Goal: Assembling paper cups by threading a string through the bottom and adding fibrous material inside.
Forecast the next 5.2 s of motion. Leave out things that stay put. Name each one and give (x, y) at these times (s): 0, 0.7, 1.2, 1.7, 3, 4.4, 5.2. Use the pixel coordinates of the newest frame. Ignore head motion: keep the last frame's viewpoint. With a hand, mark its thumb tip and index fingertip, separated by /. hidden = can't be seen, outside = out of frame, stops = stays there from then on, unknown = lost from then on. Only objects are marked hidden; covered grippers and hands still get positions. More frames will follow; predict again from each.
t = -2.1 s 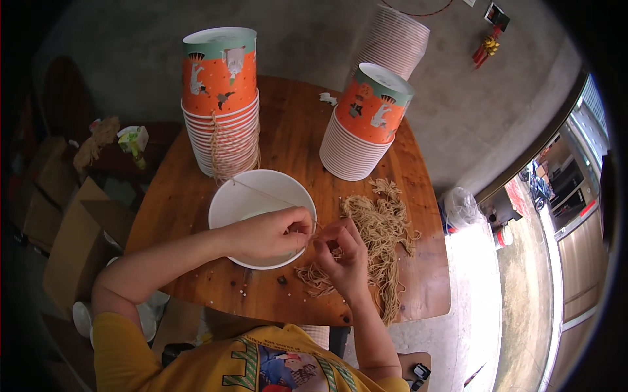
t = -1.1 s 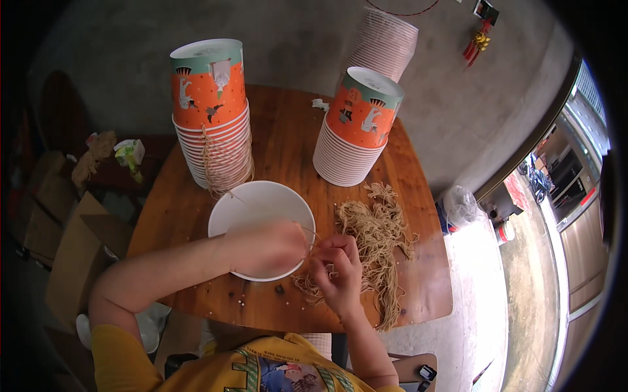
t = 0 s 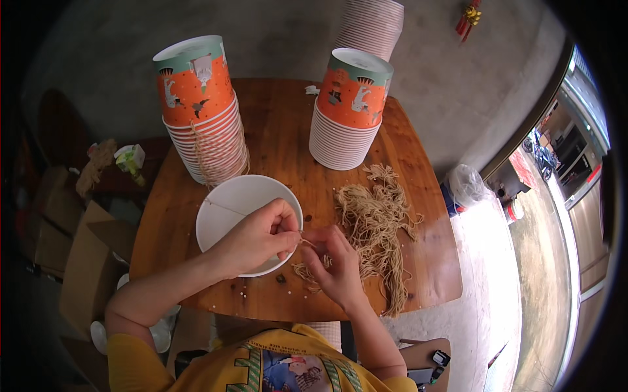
left hand: (298, 238)/(291, 232) (289, 245)/(292, 235) (294, 244)/(295, 236) (284, 248)/(290, 232) (290, 242)/(286, 227) (291, 243)/(299, 218) (281, 242)/(286, 237)
right hand: (304, 250)/(308, 236) (304, 247)/(310, 245) (305, 246)/(309, 242) (302, 247)/(307, 246) (297, 249)/(304, 243) (303, 254)/(308, 247) (302, 261)/(303, 257)

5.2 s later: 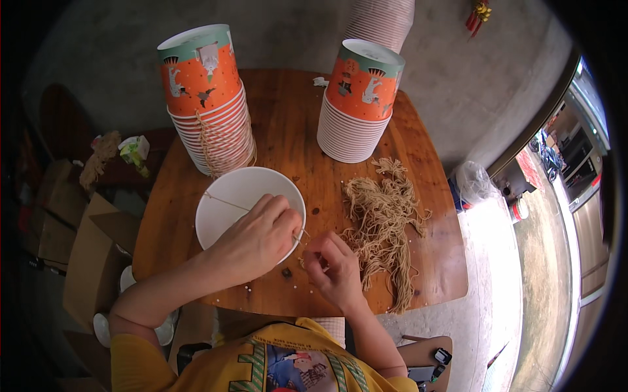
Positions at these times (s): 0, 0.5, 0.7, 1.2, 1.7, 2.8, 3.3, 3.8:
orange and teal paper cup: (249, 209) (249, 209) (249, 209) (252, 215) (250, 230) (270, 216) (272, 212) (237, 187)
piece of tan twine: (245, 209) (242, 210) (244, 212) (243, 218) (292, 253) (271, 258) (302, 213) hidden
left hand: (289, 235)/(294, 230) (278, 252)/(289, 238) (282, 255)/(292, 248) (285, 260)/(284, 255) (263, 285)/(260, 283) (259, 261)/(265, 261) (233, 263)/(230, 246) (194, 188)/(166, 140)
right hand: (309, 255)/(311, 251) (294, 267)/(295, 261) (294, 267)/(297, 263) (294, 266)/(295, 264) (294, 287)/(298, 284) (273, 318)/(263, 313) (296, 258)/(292, 238) (280, 102)/(274, 114)

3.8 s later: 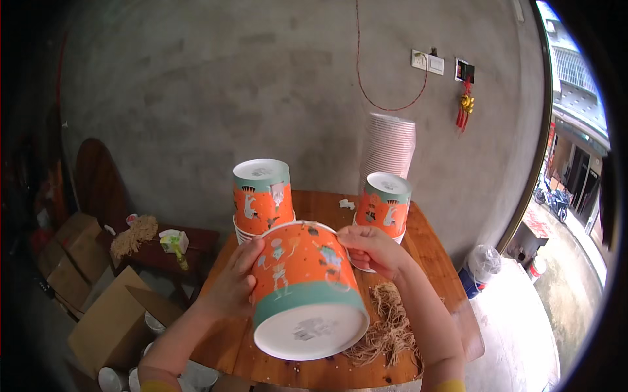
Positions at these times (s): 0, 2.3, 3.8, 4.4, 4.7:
orange and teal paper cup: (307, 289) (266, 196) stops
orange and teal paper cup: (384, 204) (385, 196) (331, 294) stops
piece of tan twine: hidden hidden (405, 315) (392, 314) (358, 348)
left hand: (269, 288)/(260, 252) (264, 305)/(264, 290) (332, 327)/(345, 310) (381, 319)/(379, 324) (349, 350)/(344, 348)
right hand: (338, 235)/(333, 242) (394, 185)/(401, 176) (410, 317)/(411, 314) (408, 311)/(409, 309) (377, 346)/(378, 337)

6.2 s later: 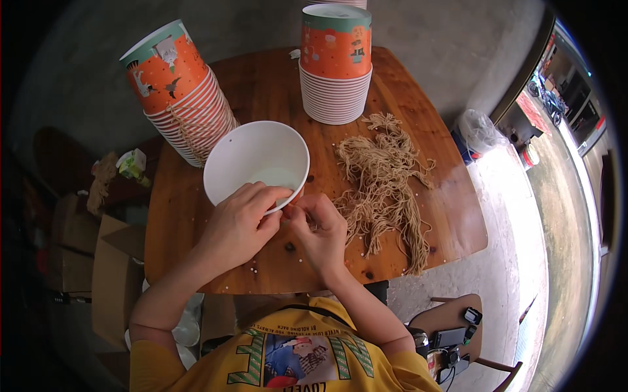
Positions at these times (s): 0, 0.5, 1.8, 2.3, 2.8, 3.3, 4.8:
piece of tan twine: (285, 211) (288, 207) (298, 186) (307, 192) (306, 191) (317, 188) (308, 195)
left hand: (276, 215)/(285, 194) (277, 199)/(283, 191) (291, 186)/(296, 181) (303, 203)/(302, 199) (306, 197)/(311, 203) (312, 193)/(317, 196) (303, 196)/(309, 180)
right hand: (293, 211)/(299, 209) (292, 209)/(297, 204) (314, 187)/(309, 189) (320, 163)/(310, 169) (314, 150)/(304, 156) (322, 204)/(330, 200) (313, 203)/(321, 200)

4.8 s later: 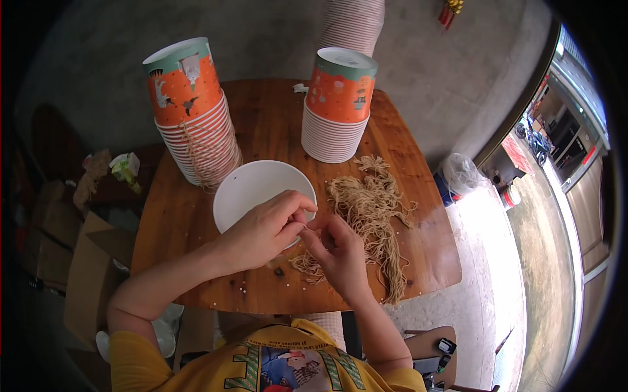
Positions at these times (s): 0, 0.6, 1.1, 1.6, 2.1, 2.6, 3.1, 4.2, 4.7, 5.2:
left hand: (300, 227)/(307, 213) (294, 233)/(297, 225) (292, 233)/(296, 227) (290, 231)/(293, 226) (289, 232)/(293, 227) (287, 226)/(296, 219) (291, 232)/(295, 227) (292, 228)/(294, 206) (297, 227)/(298, 201) (299, 228)/(300, 201)
right hand: (307, 234)/(314, 231) (303, 238)/(311, 236) (299, 241)/(309, 237) (297, 241)/(306, 239) (301, 241)/(309, 239) (302, 235)/(303, 238) (299, 236)/(303, 237) (305, 232)/(311, 231) (310, 231)/(317, 225) (308, 234)/(315, 226)

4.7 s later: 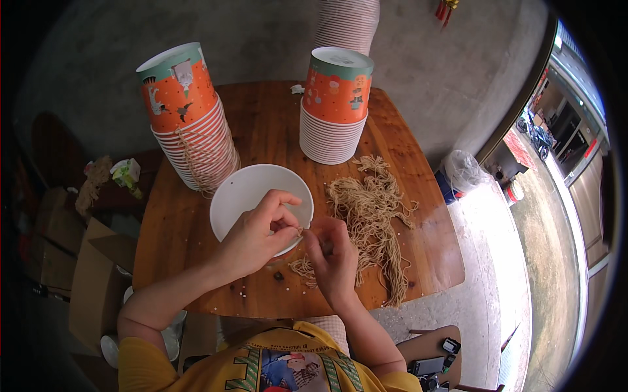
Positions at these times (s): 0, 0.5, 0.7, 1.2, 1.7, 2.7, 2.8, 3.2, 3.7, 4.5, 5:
left hand: (294, 231)/(295, 205) (296, 232)/(297, 205) (295, 232)/(298, 206) (296, 231)/(301, 207) (299, 232)/(306, 207) (299, 233)/(306, 209) (299, 233)/(306, 210) (298, 234)/(307, 212) (299, 234)/(310, 211) (299, 231)/(308, 210) (296, 237)/(299, 224)
right hand: (308, 234)/(315, 228) (305, 238)/(313, 230) (306, 237)/(314, 227) (306, 239)/(311, 229) (306, 237)/(313, 228) (306, 242)/(310, 234) (307, 241)/(311, 234) (305, 243)/(311, 237) (307, 240)/(314, 234) (307, 242)/(313, 236) (305, 246)/(314, 244)

